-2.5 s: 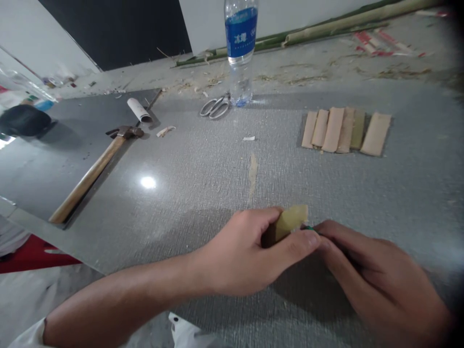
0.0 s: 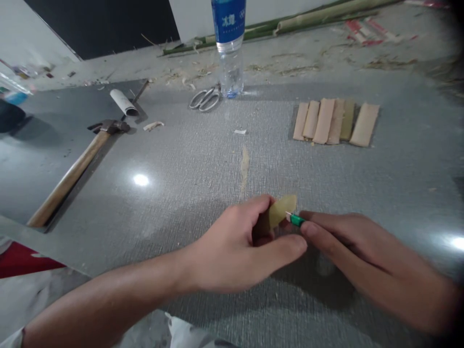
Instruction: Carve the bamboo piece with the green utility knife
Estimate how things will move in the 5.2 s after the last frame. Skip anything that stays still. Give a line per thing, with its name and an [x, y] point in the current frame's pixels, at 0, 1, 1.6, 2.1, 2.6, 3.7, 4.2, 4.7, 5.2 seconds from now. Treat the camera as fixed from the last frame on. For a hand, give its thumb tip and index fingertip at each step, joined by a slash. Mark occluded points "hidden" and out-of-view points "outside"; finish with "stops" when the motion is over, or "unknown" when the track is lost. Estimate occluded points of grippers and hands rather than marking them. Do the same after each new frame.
green utility knife: [298, 221] [297, 219] [301, 225] [299, 225] [299, 221] hidden [355, 203] [325, 215] [299, 226]
left hand: [310, 252]/[277, 239] [301, 237]/[269, 238] [310, 251]/[273, 242] [305, 244]/[270, 243] [308, 238]/[269, 247] [306, 252]/[276, 245] [286, 223]/[274, 242] [281, 215]/[283, 231] [292, 224]/[271, 240]
right hand: [287, 227]/[306, 260] [288, 230]/[300, 264] [308, 232]/[295, 252] [294, 237]/[321, 268] [295, 229]/[302, 268] unknown

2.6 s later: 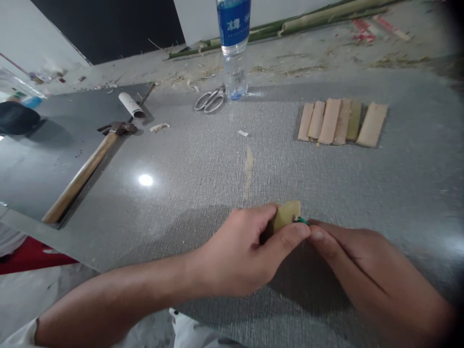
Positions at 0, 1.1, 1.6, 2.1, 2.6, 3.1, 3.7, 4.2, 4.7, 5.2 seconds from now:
yellow-green bamboo piece: [286, 215] [288, 212] [289, 210] [282, 203] [288, 209] [291, 212] [292, 214] [291, 218] [288, 215] [293, 220]
green utility knife: [303, 221] hidden [361, 204] [330, 216] [303, 226] [302, 228] [302, 228] [302, 231] [303, 226] [304, 234]
left hand: [313, 239]/[273, 246] [310, 252]/[280, 245] [290, 223]/[278, 242] [285, 216]/[287, 231] [296, 225]/[275, 240] [297, 227]/[273, 245] [298, 228]/[277, 246] [321, 242]/[280, 249] [310, 234]/[280, 244] [308, 243]/[278, 242]

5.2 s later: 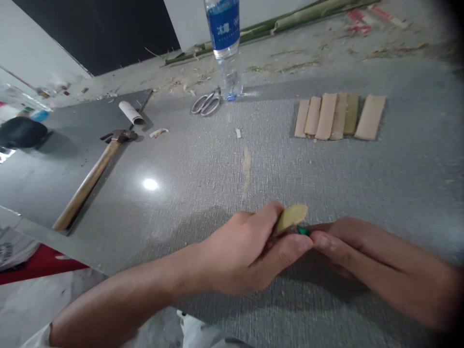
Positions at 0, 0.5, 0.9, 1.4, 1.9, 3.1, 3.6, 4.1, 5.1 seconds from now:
yellow-green bamboo piece: [291, 217] [287, 209] [285, 210] [291, 214] [292, 217] [288, 210] [286, 211] [289, 214] [292, 220]
green utility knife: [304, 231] [296, 219] [301, 218] [305, 226] [303, 228] [299, 218] [306, 218] [312, 229] [306, 235]
left hand: [307, 240]/[277, 240] [301, 222]/[277, 236] [306, 222]/[275, 239] [318, 239]/[277, 243] [324, 245]/[279, 246] [304, 220]/[278, 242] [308, 220]/[276, 246] [308, 232]/[275, 246] [322, 252]/[286, 251]
right hand: [307, 237]/[313, 265] [287, 233]/[323, 269] [288, 226]/[302, 263] [304, 232]/[293, 249] [309, 235]/[310, 263] [283, 230]/[294, 263] [292, 228]/[308, 266] [309, 234]/[306, 258] [306, 237]/[305, 266]

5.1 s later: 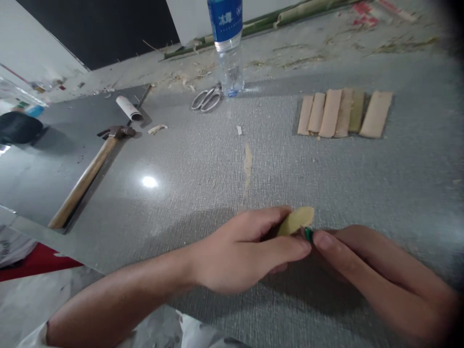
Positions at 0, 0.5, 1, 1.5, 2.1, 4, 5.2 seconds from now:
yellow-green bamboo piece: [296, 220] [295, 220] [295, 220] [295, 226] [290, 217] [285, 211] [278, 200]
green utility knife: [309, 235] [306, 234] [306, 234] [303, 231] [300, 226] [329, 216] hidden
left hand: [327, 254]/[289, 252] [325, 253]/[286, 251] [314, 244]/[280, 250] [326, 263]/[279, 253] [316, 239]/[275, 249] [313, 242]/[275, 241] [300, 212]/[272, 232]

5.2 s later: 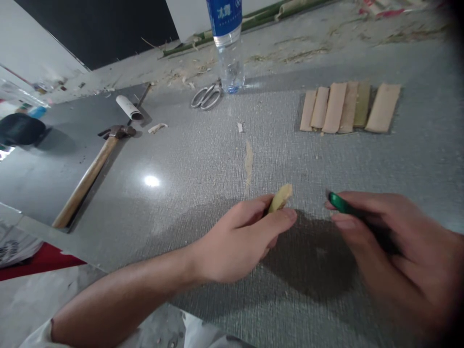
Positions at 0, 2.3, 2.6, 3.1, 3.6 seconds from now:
yellow-green bamboo piece: [281, 198] [302, 230] [296, 222] [294, 218] [293, 218]
green utility knife: hidden [313, 246] [305, 234] [303, 227] [305, 225]
left hand: [303, 210]/[274, 231] [343, 282]/[284, 258] [331, 256]/[283, 254] [324, 243]/[275, 249] [326, 241]/[276, 253]

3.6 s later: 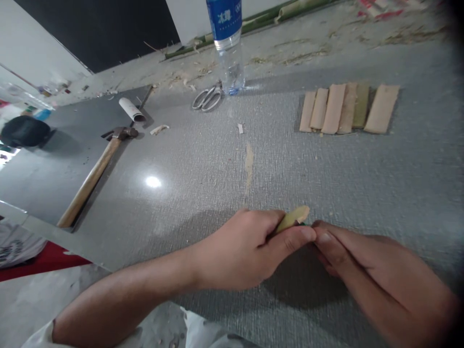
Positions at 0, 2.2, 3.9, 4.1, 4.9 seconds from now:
yellow-green bamboo piece: [293, 217] [300, 227] [291, 206] [288, 206] [287, 204]
green utility knife: [304, 224] [310, 239] [308, 220] [306, 218] [306, 216]
left hand: [324, 240]/[276, 251] [333, 254]/[281, 249] [317, 233]/[289, 240] [311, 223]/[280, 237] [313, 222]/[274, 239]
right hand: [306, 234]/[317, 273] [314, 236]/[325, 280] [296, 240]/[303, 262] [293, 240]/[295, 247] [292, 234]/[304, 254]

